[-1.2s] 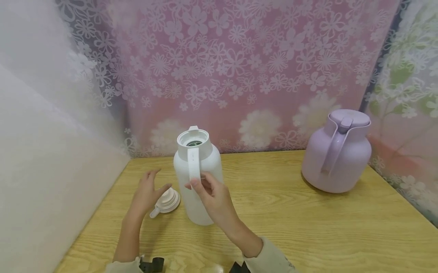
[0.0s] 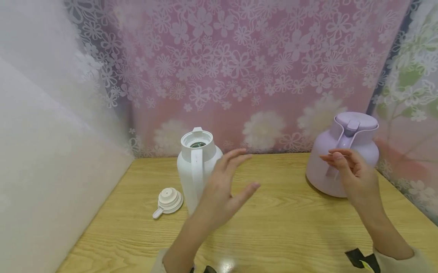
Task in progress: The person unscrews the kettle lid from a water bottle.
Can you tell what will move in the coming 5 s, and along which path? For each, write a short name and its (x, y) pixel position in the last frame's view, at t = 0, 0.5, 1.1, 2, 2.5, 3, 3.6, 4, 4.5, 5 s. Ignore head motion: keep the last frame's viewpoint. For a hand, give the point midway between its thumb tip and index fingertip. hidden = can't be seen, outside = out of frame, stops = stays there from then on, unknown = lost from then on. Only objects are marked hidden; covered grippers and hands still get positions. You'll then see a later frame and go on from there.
purple thermos kettle: (343, 159) (343, 159) (343, 159) (347, 157) (347, 157) (343, 159) (336, 162) (330, 165) (323, 166) (316, 167)
purple kettle lid: (357, 121) (357, 121) (357, 121) (357, 120) (358, 120) (354, 121) (346, 124) (338, 127) (331, 127) (323, 129)
left hand: (258, 167) (295, 164) (315, 148) (323, 149) (322, 153) (319, 155) (312, 161) (308, 165) (303, 169) (297, 173)
right hand: (335, 154) (382, 151) (377, 152) (372, 154) (371, 157) (368, 159) (362, 162) (356, 165) (351, 166) (344, 168)

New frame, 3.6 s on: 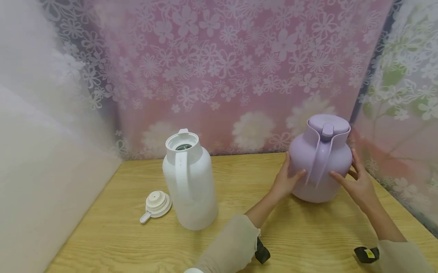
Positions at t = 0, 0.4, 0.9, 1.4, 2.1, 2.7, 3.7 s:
purple thermos kettle: (320, 163) (315, 166) (308, 168) (301, 169) (292, 173) (283, 176) (283, 177)
purple kettle lid: (328, 125) (322, 128) (316, 128) (308, 131) (296, 136) (288, 140) (288, 141)
left hand: (300, 161) (295, 166) (290, 169) (284, 174) (276, 181) (269, 185) (268, 184)
right hand: (348, 161) (342, 164) (337, 166) (329, 168) (321, 171) (312, 174) (311, 174)

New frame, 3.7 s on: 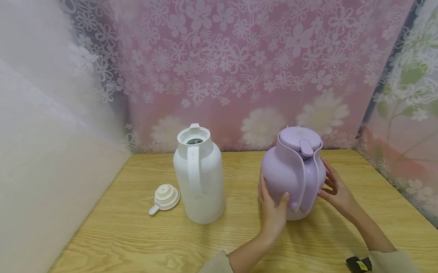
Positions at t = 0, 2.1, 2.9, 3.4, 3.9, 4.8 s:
left hand: (278, 182) (271, 166) (313, 144) stops
right hand: (322, 174) (311, 181) stops

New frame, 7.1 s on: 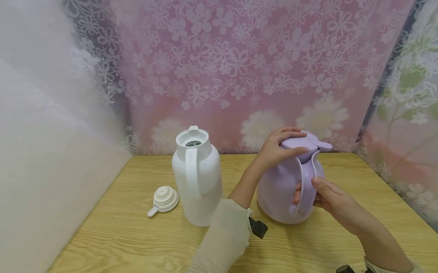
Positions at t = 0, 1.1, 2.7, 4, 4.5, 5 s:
left hand: (309, 142) (310, 140) (299, 142) (316, 144) (306, 142) (309, 143)

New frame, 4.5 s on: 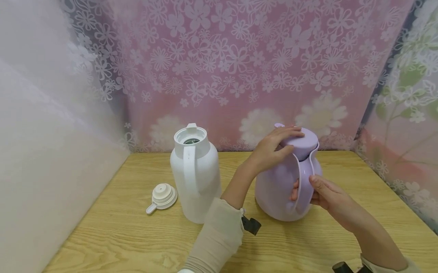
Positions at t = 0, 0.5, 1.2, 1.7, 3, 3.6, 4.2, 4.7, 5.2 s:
left hand: (304, 141) (308, 141) (312, 140) (299, 142) (292, 137) (296, 141) (305, 145) (309, 144) (300, 137)

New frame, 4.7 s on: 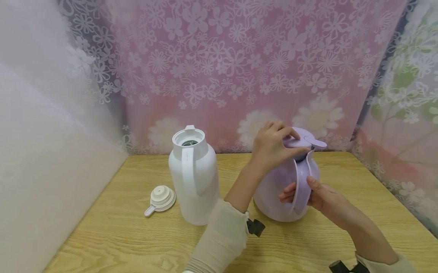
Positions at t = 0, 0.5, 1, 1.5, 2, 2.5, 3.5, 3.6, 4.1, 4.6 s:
purple kettle lid: (295, 140) (294, 140) (293, 139) (294, 126) (289, 125) (281, 133) (263, 145) (261, 146) (253, 159) (249, 170)
left hand: (306, 145) (296, 138) (297, 136) (296, 123) (291, 121) (282, 129) (264, 141) (262, 144) (254, 156) (249, 167)

